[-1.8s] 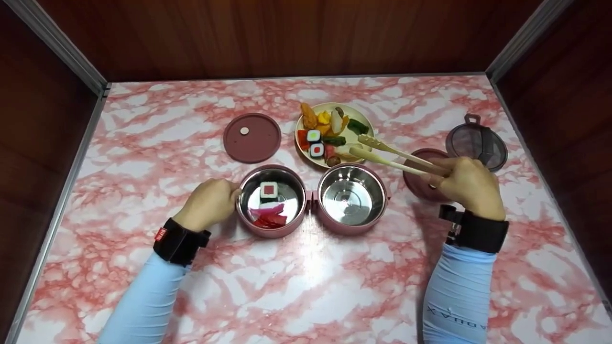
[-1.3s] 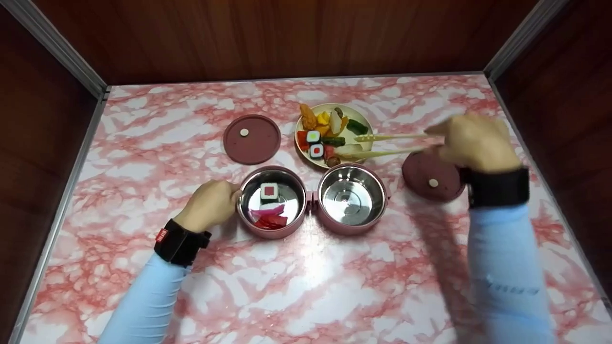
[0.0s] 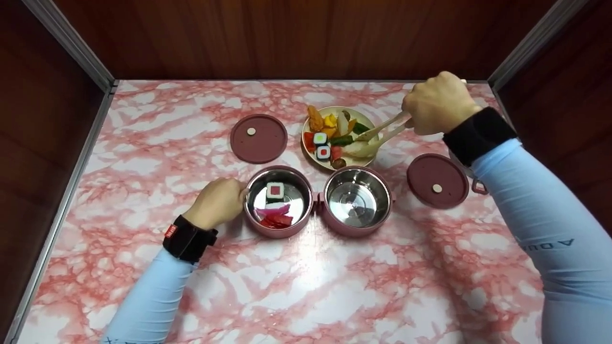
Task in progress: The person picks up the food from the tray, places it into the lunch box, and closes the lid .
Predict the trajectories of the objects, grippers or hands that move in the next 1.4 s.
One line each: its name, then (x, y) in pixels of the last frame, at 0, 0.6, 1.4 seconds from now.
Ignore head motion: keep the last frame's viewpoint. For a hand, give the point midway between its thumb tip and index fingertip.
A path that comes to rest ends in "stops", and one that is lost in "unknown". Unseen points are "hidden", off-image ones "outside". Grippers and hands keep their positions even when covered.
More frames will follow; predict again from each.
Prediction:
cream kitchen tongs: (392, 127) (389, 121) (383, 119)

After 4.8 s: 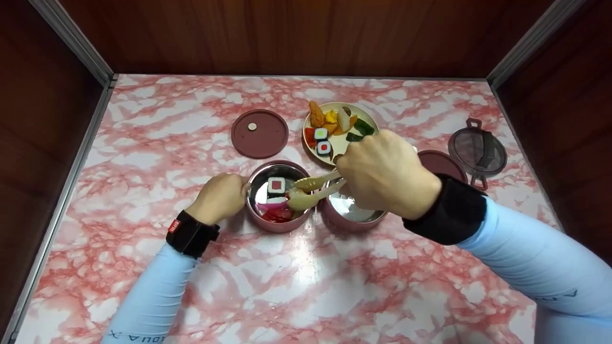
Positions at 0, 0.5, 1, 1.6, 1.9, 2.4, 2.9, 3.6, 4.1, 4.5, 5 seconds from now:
cream kitchen tongs: (332, 183) (331, 184) (325, 177) (323, 171) (314, 172) (305, 172) (313, 174) (315, 169) (313, 171) (317, 167) (351, 142)
toy shrimp with pink tail: (296, 195) (294, 197) (282, 195) (278, 188) (272, 201) (275, 200) (299, 200) (299, 199) (298, 199) stops
right hand: (366, 178) (359, 182) (357, 176) (356, 170) (355, 163) (328, 149) (329, 145) (346, 144) (331, 147) (348, 145) (378, 135)

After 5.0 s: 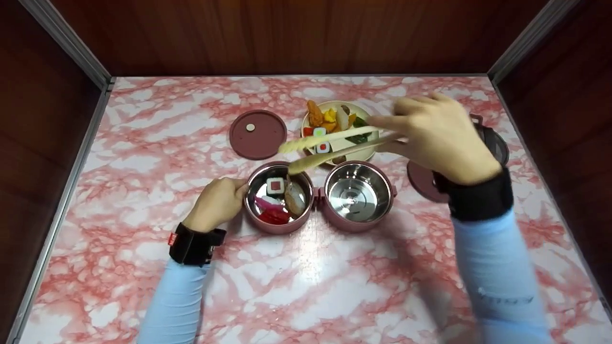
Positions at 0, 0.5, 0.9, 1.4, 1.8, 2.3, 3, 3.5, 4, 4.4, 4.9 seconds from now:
cream kitchen tongs: (349, 142) (396, 138) (390, 148) (369, 146) (364, 146) (367, 146) (366, 147) (379, 147) (382, 145) (374, 145) (327, 180)
sushi roll with green center: (319, 133) (319, 133) (319, 133) (319, 133) (319, 133) (319, 133) (325, 132) (340, 131) (342, 128) (326, 130) (276, 179)
right hand: (376, 134) (426, 148) (414, 154) (392, 152) (388, 153) (393, 152) (387, 153) (399, 153) (404, 151) (404, 153) (358, 179)

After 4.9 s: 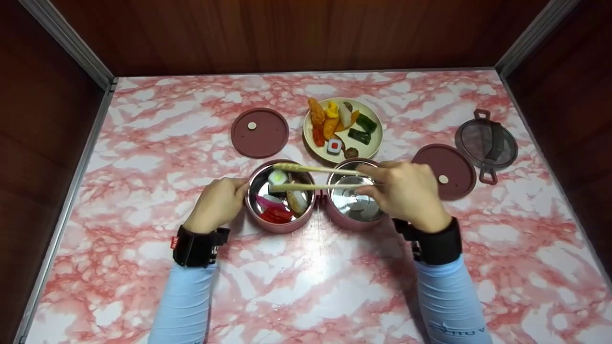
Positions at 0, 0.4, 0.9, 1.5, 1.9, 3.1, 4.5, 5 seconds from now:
cream kitchen tongs: (329, 179) (319, 197) (320, 197) (328, 186) (367, 148) (384, 147) (383, 147) (345, 173)
sushi roll with green center: (277, 178) (265, 205) (265, 207) (259, 207) stops
sushi roll with red center: (334, 146) (334, 146) (334, 146) (334, 146) (334, 146) (334, 146) (335, 136) (294, 171)
right hand: (360, 177) (344, 192) (347, 193) (359, 181) (397, 154) (413, 149) (412, 151) (382, 172)

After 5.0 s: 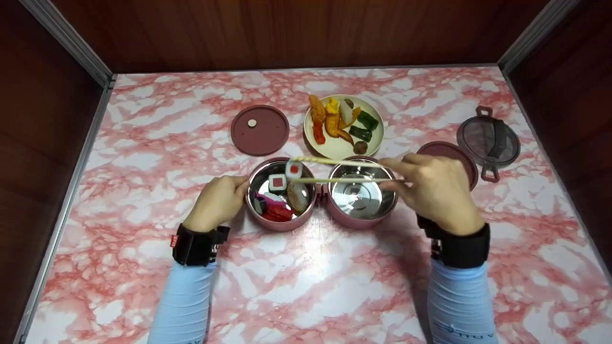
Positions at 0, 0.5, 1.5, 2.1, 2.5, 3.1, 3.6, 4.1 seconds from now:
cream kitchen tongs: (346, 171) (344, 172) (310, 170) (361, 124) (400, 127) (409, 155) (403, 154) (403, 152)
sushi roll with red center: (295, 169) (296, 175) (292, 181) (296, 185) stops
right hand: (384, 170) (371, 160) (347, 144) (388, 121) (432, 134) (440, 159) (426, 162) (432, 162)

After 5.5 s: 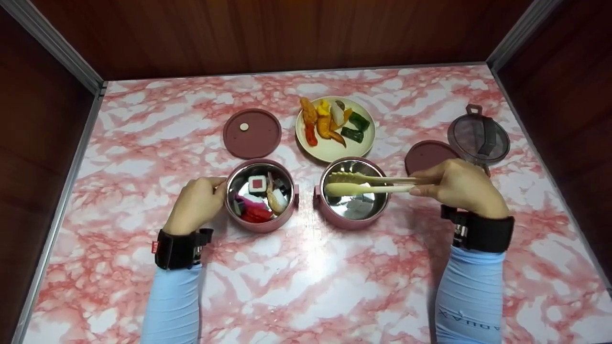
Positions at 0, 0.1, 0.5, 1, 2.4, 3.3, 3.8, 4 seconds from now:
cream kitchen tongs: (385, 184) (385, 185) (399, 172) (398, 152) (394, 146) (393, 147) (393, 142) (396, 141)
dark green toy vegetable piece: (352, 135) (352, 135) (352, 135) (352, 135) (352, 135) (355, 134) (352, 124) (352, 119)
left hand: (235, 183) (234, 184) (279, 174) (330, 180) stops
right hand: (415, 182) (413, 182) (428, 171) (431, 155) (415, 151) (421, 158) (419, 151) (423, 149)

